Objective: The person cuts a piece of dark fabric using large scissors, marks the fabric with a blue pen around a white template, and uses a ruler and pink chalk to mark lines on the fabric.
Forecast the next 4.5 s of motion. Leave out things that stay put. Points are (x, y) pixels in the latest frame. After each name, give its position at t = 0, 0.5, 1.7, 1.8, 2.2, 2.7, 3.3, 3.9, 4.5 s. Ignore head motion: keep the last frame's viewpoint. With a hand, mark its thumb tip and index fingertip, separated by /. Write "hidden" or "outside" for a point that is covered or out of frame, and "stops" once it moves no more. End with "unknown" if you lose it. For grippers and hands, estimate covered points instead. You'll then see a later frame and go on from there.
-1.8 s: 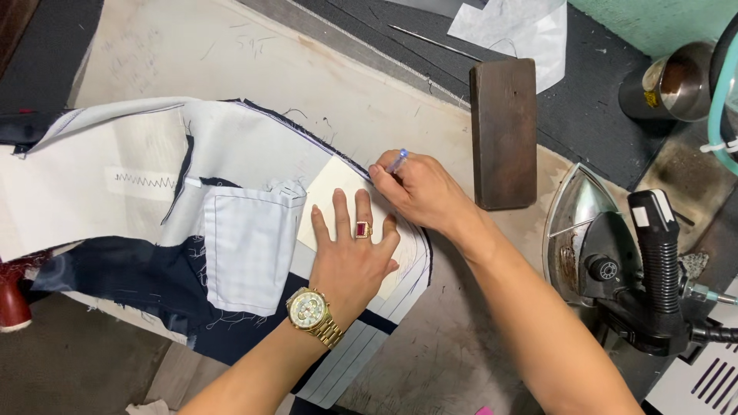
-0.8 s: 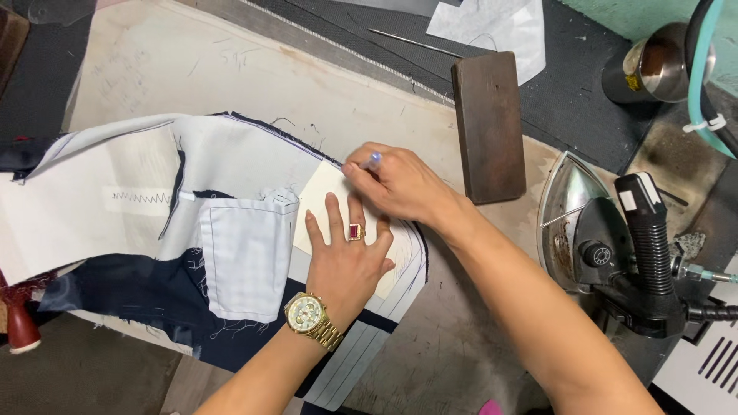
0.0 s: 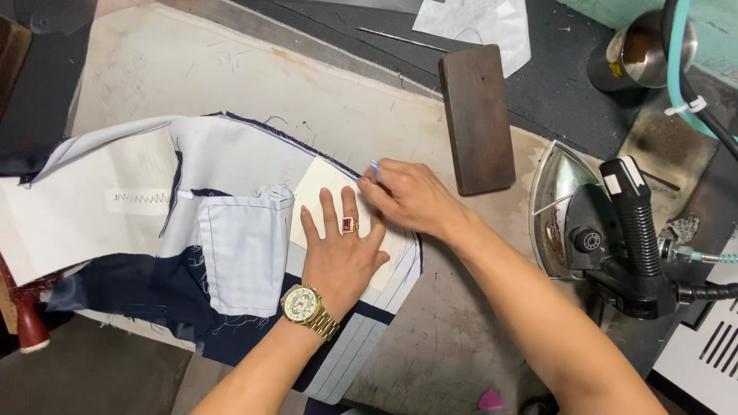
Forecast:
blue pen: (374, 172) (419, 211) (430, 215) (429, 215) (432, 229) (430, 280) (424, 285) (435, 258) (426, 215)
left hand: (385, 256)/(374, 218) (385, 254)/(375, 214) (381, 254)/(391, 233) stops
right hand: (363, 184)/(372, 191) (398, 216)/(400, 219) (408, 211)/(397, 206) (407, 212)/(396, 206) (412, 230)/(404, 231) (412, 268)/(407, 259) (403, 282)/(396, 275) (413, 250)/(405, 246) (400, 213)/(392, 205)

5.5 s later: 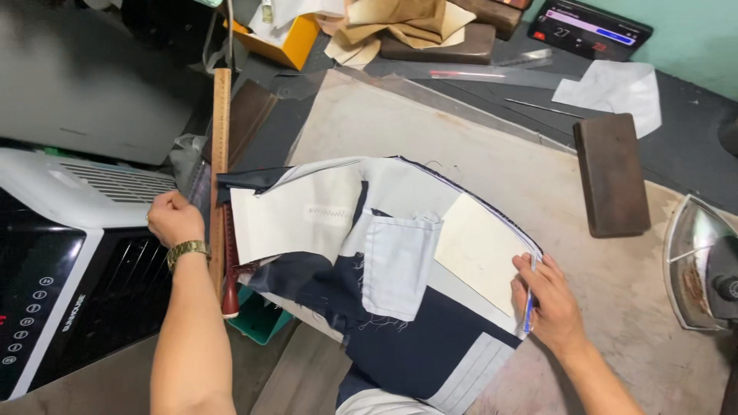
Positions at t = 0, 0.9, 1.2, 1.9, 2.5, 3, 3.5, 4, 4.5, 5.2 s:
blue pen: (530, 297) (612, 370) (631, 400) (547, 404) (513, 378) (507, 357) (506, 351) (501, 352) (486, 355) (468, 318)
white card template: (484, 251) (581, 298) (610, 325) (622, 322) stops
clear straight numbered ruler: hidden (404, 257) (509, 320) (536, 341) (540, 334) (538, 329) (536, 323) (535, 325) (540, 323) (540, 318)
left hand: (175, 202)/(185, 196) (397, 336)/(401, 321) (495, 366)/(492, 356) (529, 349)/(522, 314) (523, 412)/(528, 354) (493, 368)/(514, 367) (505, 376)/(514, 365) (495, 379)/(512, 365) (488, 367)/(504, 358) (476, 327)/(483, 316)
right hand: (514, 284)/(515, 263) (596, 355)/(609, 342) (615, 386)/(637, 373) (525, 377)/(529, 368) (525, 372)/(523, 360) (527, 329)/(549, 314) (524, 324)/(543, 307) (524, 324)/(542, 303) stops

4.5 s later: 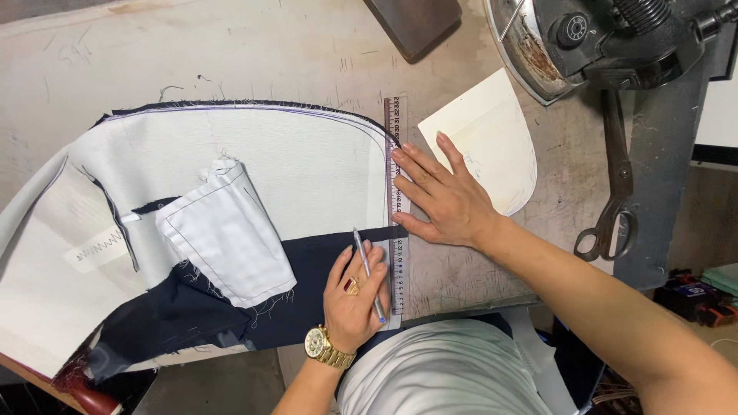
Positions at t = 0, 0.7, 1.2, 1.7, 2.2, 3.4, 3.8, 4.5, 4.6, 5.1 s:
blue pen: (369, 274) (324, 256) (324, 255) (329, 261) (325, 226) (350, 193) (352, 192) (351, 201) stops
left hand: (379, 283)/(386, 266) (339, 257)/(338, 242) (340, 256)/(339, 241) (344, 262)/(341, 245) (338, 206)/(335, 193) (370, 177)/(371, 168) (370, 177)/(374, 167) (369, 184)/(376, 178) (371, 193)/(378, 193) (368, 190)/(376, 194)

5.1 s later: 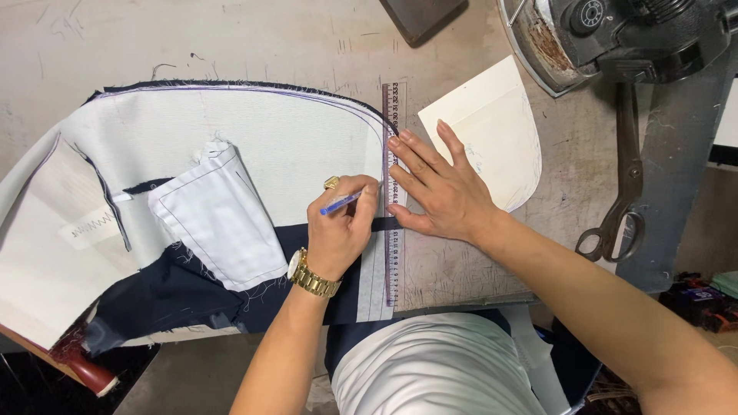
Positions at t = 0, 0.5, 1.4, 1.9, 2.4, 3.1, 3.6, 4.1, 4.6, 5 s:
blue pen: (349, 198) (350, 194) (353, 184) (370, 251) (418, 237) (517, 212) (463, 254) (465, 263) (385, 248) (471, 170)
clear straight numbered ruler: (395, 195) (395, 195) (395, 195) (400, 214) (398, 209) (251, 194) (84, 46) (58, 50) stops
long transparent curved ruler: hidden hidden hidden hidden outside outside outside outside outside (166, 170)
left hand: (369, 183)/(376, 187) (370, 179)/(377, 186) (370, 165)/(378, 160) (391, 245)/(392, 252) (412, 268)/(379, 275) (210, 276)/(212, 250) (20, 87)/(34, 79) outside (89, 291)/(116, 294) (290, 179)/(280, 179)
right hand: (384, 204)/(388, 170) (384, 205)/(388, 169) (385, 204)/(387, 167) (413, 210)/(413, 203) (425, 242)/(409, 245) (523, 204)/(493, 210) (448, 239)/(451, 228) (447, 247)/(451, 235) (348, 234)/(346, 223) (438, 167)/(430, 164)

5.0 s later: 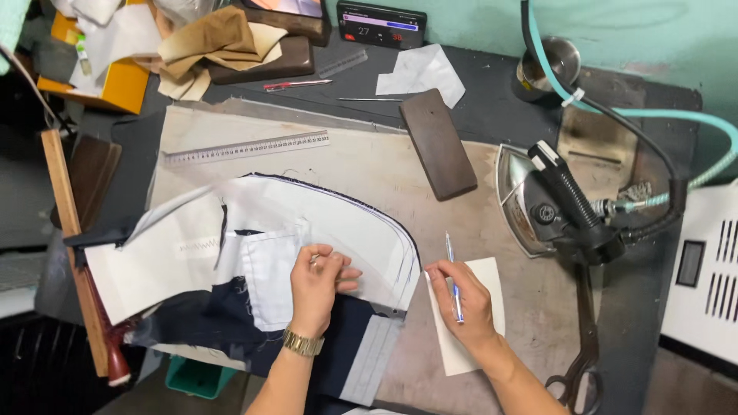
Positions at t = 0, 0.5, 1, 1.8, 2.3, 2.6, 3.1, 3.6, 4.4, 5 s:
blue pen: (454, 280) (412, 277) (405, 269) (407, 270) (409, 270) (401, 269) (402, 270) (392, 264) (398, 266) (399, 264)
long transparent curved ruler: (271, 225) (308, 219) (297, 205) (294, 204) (295, 201) (289, 199) (283, 196) stops
left hand: (338, 254)/(331, 252) (329, 226)/(328, 230) (341, 219)/(321, 203) (316, 212)/(300, 197) (322, 212)/(303, 198) (314, 211)/(297, 195) (329, 213)/(320, 202) (323, 213)/(317, 202) (338, 218)/(325, 205) (338, 217)/(323, 204)
right hand: (434, 272)/(430, 269) (396, 277)/(395, 268) (393, 268)/(388, 262) (397, 266)/(391, 265) (403, 268)/(395, 265) (403, 265)/(386, 262) (398, 267)/(389, 266) (385, 261)/(379, 259) stops

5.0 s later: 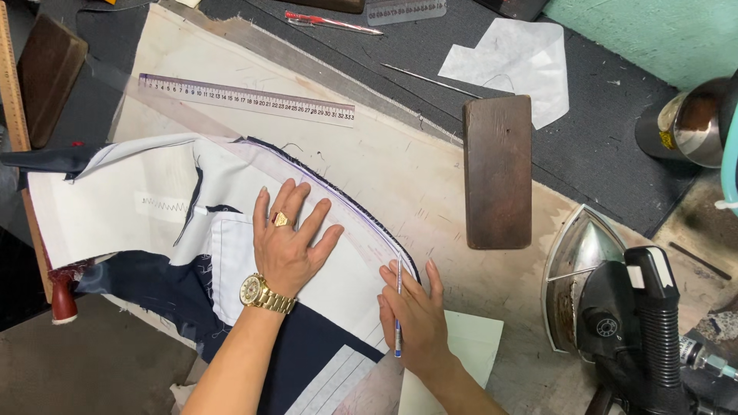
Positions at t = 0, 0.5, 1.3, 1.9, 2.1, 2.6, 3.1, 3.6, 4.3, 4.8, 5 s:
blue pen: (399, 307) (399, 306) (400, 303) (399, 304) (404, 309) (403, 306) (404, 305) (424, 295) (404, 283) (412, 288) (405, 284)
long transparent curved ruler: (280, 173) (279, 172) (279, 172) (280, 172) (280, 173) (282, 171) (282, 174) (276, 166) (275, 164) stops
left hand: (343, 222)/(328, 203) (342, 222)/(327, 203) (343, 221)/(328, 203) (342, 221)/(327, 203) (342, 221)/(328, 202) (342, 221)/(329, 202) (367, 235)/(327, 204) (368, 233)/(330, 200) (367, 232)/(330, 199) (359, 224)/(326, 194) (356, 221)/(324, 189)
right hand: (381, 295)/(380, 293) (383, 294)/(381, 290) (384, 293)/(381, 289) (384, 292)/(381, 291) (390, 296)/(383, 293) (390, 294)/(385, 290) (392, 292)/(385, 279) (399, 286)/(397, 259) (392, 279)/(382, 266) (397, 281)/(390, 274) (391, 277)/(386, 264)

